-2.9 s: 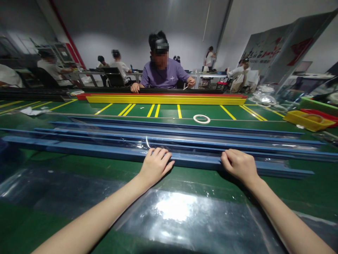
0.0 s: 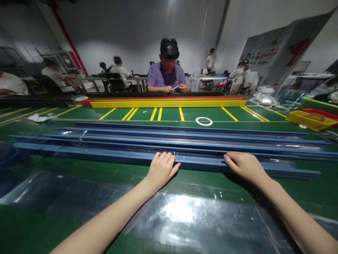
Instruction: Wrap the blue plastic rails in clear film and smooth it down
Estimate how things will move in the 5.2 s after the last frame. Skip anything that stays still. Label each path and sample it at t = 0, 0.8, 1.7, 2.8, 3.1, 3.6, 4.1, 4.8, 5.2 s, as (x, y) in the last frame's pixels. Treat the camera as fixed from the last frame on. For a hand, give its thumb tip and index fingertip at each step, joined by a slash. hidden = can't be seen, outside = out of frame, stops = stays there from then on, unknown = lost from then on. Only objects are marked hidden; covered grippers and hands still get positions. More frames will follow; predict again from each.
blue plastic rail: (168, 159) (169, 160) (178, 161) stops
clear plastic film strip: (152, 152) (151, 152) (155, 153) stops
right hand: (224, 157)/(229, 164) (194, 152)/(199, 159) (198, 150)/(203, 159) (224, 152)/(230, 163) stops

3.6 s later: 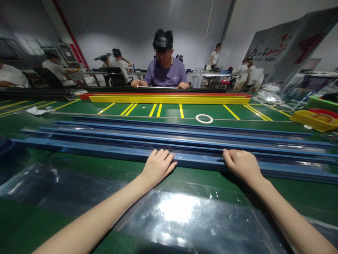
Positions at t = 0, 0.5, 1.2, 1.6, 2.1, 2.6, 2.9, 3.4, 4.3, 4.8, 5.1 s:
right hand: (223, 151)/(228, 162) (223, 151)/(227, 162) (222, 151)/(228, 162) (222, 151)/(228, 163) (220, 152)/(227, 163) (194, 153)/(200, 159) (193, 149)/(198, 159) (200, 157)/(198, 156) (197, 165)/(190, 156) stops

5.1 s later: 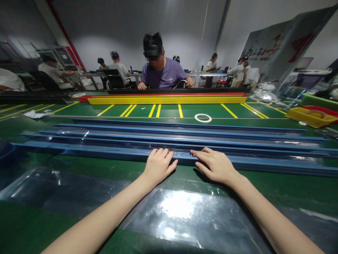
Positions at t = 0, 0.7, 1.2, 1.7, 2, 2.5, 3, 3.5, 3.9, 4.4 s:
right hand: (197, 163)/(191, 153) (197, 164)/(192, 155) (198, 155)/(202, 159) (186, 146)/(191, 154) (184, 151)/(190, 154) (196, 151)/(202, 156) (216, 152)/(220, 160) stops

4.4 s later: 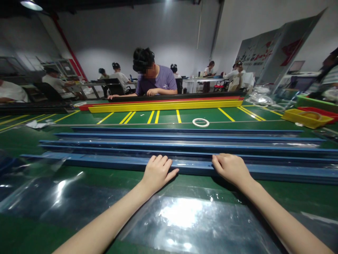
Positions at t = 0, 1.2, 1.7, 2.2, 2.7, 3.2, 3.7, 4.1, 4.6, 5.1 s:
blue plastic rail: (182, 166) (183, 166) (184, 166) (184, 166) (187, 167) (187, 167) (184, 167) (185, 166) (188, 168) (194, 166)
clear plastic film strip: (149, 159) (148, 159) (148, 159) (148, 159) (147, 159) (143, 158) (142, 158) (141, 159) (142, 159) (147, 157)
right hand: (212, 156)/(217, 166) (213, 157)/(217, 167) (212, 157)/(217, 166) (212, 157)/(217, 166) (212, 157)/(217, 166) (210, 157)/(215, 166) (188, 155)/(194, 163) (189, 155)/(195, 162) (206, 156)/(211, 164) (227, 156)/(231, 165)

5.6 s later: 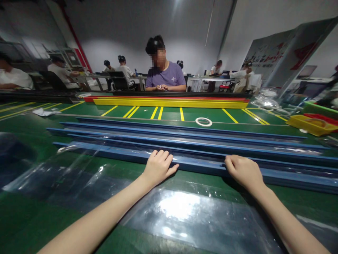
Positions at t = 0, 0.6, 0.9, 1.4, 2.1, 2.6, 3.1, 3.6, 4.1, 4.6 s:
blue plastic rail: (195, 164) (195, 165) (195, 164) (194, 164) (191, 164) (189, 163) (189, 164) (190, 164) (194, 164) (202, 164)
right hand: (226, 157)/(229, 167) (226, 157)/(229, 167) (226, 157)/(229, 168) (226, 158)/(229, 168) (224, 159)/(230, 170) (189, 153)/(194, 161) (185, 153)/(189, 160) (186, 152)/(190, 159) (197, 152)/(200, 161) (216, 154)/(220, 163)

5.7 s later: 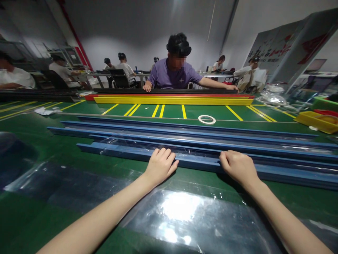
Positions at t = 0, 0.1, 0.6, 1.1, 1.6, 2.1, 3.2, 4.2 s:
right hand: (221, 154)/(225, 163) (221, 154)/(225, 163) (220, 154)/(225, 164) (220, 154)/(225, 164) (220, 154)/(224, 164) (220, 154)/(224, 164) (217, 154)/(223, 164) (190, 151)/(194, 158)

